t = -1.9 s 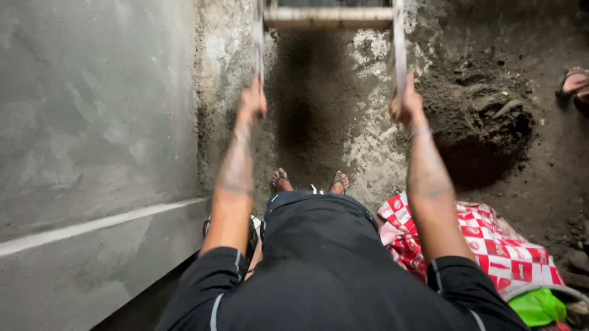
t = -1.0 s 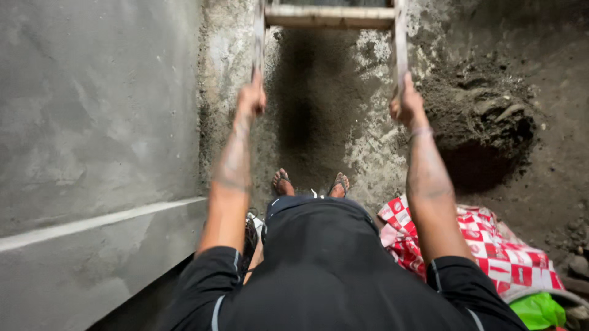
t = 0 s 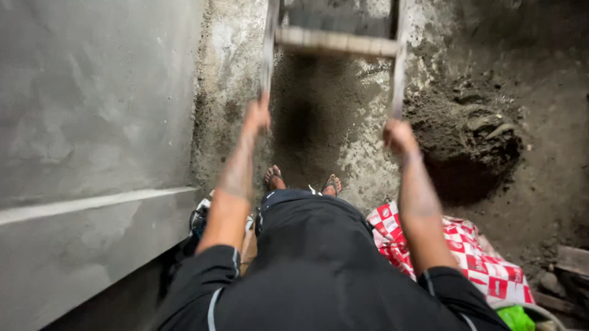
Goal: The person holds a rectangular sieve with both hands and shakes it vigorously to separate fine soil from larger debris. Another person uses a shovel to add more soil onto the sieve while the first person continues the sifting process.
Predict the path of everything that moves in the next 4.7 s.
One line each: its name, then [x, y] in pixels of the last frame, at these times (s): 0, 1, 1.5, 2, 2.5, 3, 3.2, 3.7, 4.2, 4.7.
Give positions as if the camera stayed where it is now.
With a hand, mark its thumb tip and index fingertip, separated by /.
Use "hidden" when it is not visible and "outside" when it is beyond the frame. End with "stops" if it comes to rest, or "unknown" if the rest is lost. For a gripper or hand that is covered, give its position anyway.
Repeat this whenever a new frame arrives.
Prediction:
wooden-framed mesh sieve: [339, 18] [333, 16] [339, 21] [336, 50] [342, 26] [335, 50] [334, 49] [339, 24] [336, 38] [337, 22]
left hand: [272, 84]/[275, 125] [268, 122]/[272, 152] [275, 113]/[265, 129] [266, 158]/[271, 182] [280, 89]/[279, 122] [266, 169]/[269, 196] [263, 163]/[272, 182] [270, 84]/[272, 112] [268, 161]/[271, 170] [269, 111]/[269, 140]
right hand: [383, 136]/[377, 149] [380, 139]/[377, 148] [383, 131]/[370, 157] [387, 168]/[365, 192] [402, 98]/[380, 125] [378, 181]/[356, 203] [359, 191]/[373, 176] [400, 97]/[381, 115] [377, 164]/[363, 180] [390, 120]/[379, 139]

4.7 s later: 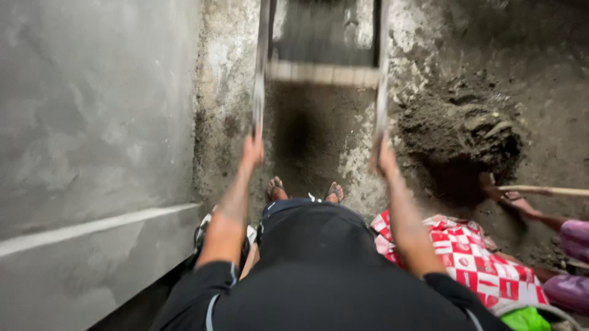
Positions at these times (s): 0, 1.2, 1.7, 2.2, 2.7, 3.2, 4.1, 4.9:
wooden-framed mesh sieve: [324, 35] [323, 58] [333, 34] [323, 60] [325, 29] [324, 53] [321, 59] [327, 58]
left hand: [265, 125]/[267, 153] [263, 183]/[268, 212] [260, 65]/[269, 88] [260, 181]/[269, 203] [249, 78]/[261, 108] [262, 178]/[272, 193] [265, 182]/[266, 208] [265, 183]/[270, 210]
right hand: [385, 125]/[376, 144] [372, 191]/[354, 212] [404, 74]/[388, 99] [347, 212]/[372, 189] [413, 89]/[382, 105] [380, 180]/[357, 201] [357, 203]/[370, 185] [360, 214]/[375, 192]

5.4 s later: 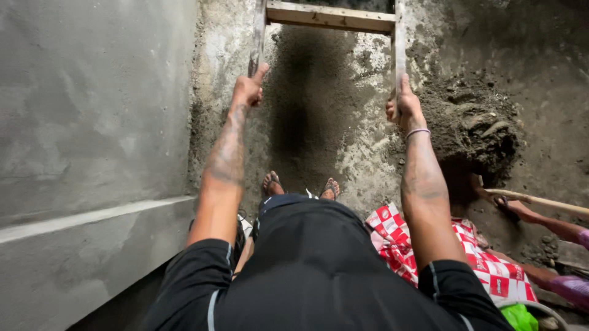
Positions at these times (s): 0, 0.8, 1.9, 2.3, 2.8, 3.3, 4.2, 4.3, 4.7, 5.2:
wooden-framed mesh sieve: [331, 9] [334, 22] [335, 2] [327, 46] [337, 11] [326, 51] [324, 61] [325, 52] [335, 25] [327, 58]
left hand: [273, 63]/[268, 94] [271, 84]/[275, 120] [266, 52]/[273, 86] [262, 174]/[266, 197] [265, 55]/[271, 85] [258, 172]/[264, 198] [260, 179]/[263, 203] [259, 169]/[266, 199] [263, 56]/[267, 93] [262, 170]/[269, 199]
right hand: [407, 73]/[392, 96] [396, 93]/[383, 116] [414, 69]/[396, 88] [358, 197]/[374, 186] [409, 66]/[397, 86] [362, 191]/[368, 186] [359, 195]/[369, 184] [371, 179]/[369, 178] [407, 73]/[393, 90] [371, 184]/[357, 202]

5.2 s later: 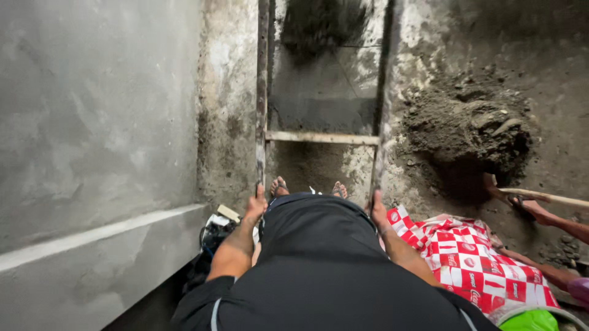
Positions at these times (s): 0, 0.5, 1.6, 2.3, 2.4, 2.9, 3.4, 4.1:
wooden-framed mesh sieve: [326, 66] [328, 32] [329, 61] [331, 34] [328, 42] [321, 65] [329, 56] [333, 32]
left hand: [265, 180]/[273, 208] [263, 103]/[263, 105] [267, 164]/[268, 173] [264, 76]/[272, 102] [265, 101]/[274, 132] [263, 166]/[269, 191] [267, 139]/[273, 156] [270, 72]/[273, 102]
right hand: [375, 190]/[362, 208] [397, 85]/[391, 109] [378, 175]/[383, 164] [413, 83]/[396, 106] [401, 101]/[380, 124] [377, 170]/[364, 190] [392, 138]/[374, 161] [411, 74]/[396, 98]

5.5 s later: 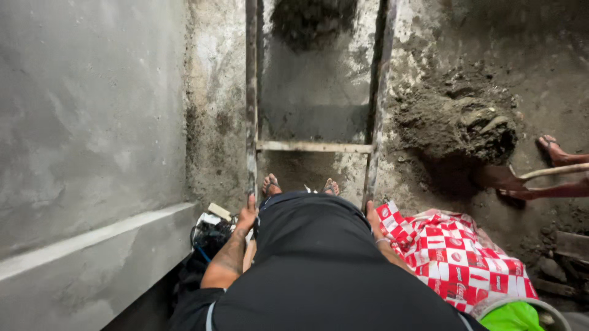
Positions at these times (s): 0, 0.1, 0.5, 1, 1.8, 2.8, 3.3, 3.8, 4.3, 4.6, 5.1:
wooden-framed mesh sieve: [318, 70] [317, 66] [326, 28] [314, 61] [319, 59] [310, 62] [266, 51] [390, 59] [350, 49] [292, 47] [323, 51]
left hand: [261, 194]/[260, 213] [261, 191]/[259, 205] [256, 66]/[265, 94] [254, 188]/[262, 214] [258, 185]/[264, 213] [255, 169]/[260, 191] [204, 151]/[209, 171] [310, 164]/[319, 169] [291, 151]/[280, 158] [238, 148]/[227, 154] [276, 157]/[272, 165]
right hand: [366, 197]/[360, 206] [366, 192]/[356, 206] [407, 70]/[392, 92] [361, 188]/[354, 204] [349, 210]/[367, 184] [359, 170]/[351, 191] [301, 165]/[310, 168] [419, 175]/[430, 189] [365, 165]/[374, 175] [317, 164]/[326, 165] [363, 166]/[369, 171]

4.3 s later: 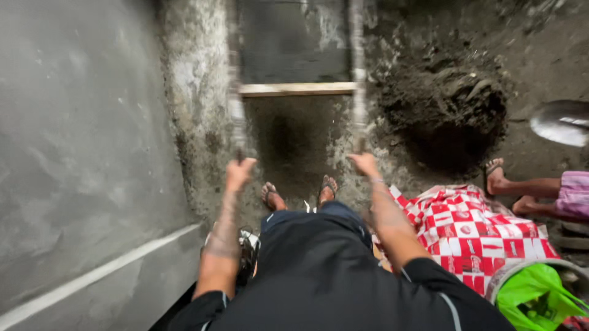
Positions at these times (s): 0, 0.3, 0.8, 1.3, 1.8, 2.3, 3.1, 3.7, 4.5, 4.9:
wooden-framed mesh sieve: [295, 44] [240, 54] [269, 52] [260, 40] [271, 31] [260, 34] [264, 37] [263, 46] [259, 48] [258, 31]
left hand: [259, 154]/[252, 163] [209, 161]/[202, 169] [247, 163]/[247, 172] [244, 160]/[240, 163] [252, 153]/[250, 162] [235, 150]/[237, 163] [234, 144]/[242, 162] [232, 145]/[241, 163] [224, 161]/[241, 181] [227, 154]/[244, 181]
right hand: [338, 153]/[352, 161] [290, 162]/[302, 161] [336, 155]/[343, 158] [339, 130]/[335, 152] [349, 127]/[345, 148] [339, 127]/[332, 149] [345, 128]/[338, 149] [342, 128]/[336, 149] [341, 145]/[335, 165] [336, 146]/[334, 163]

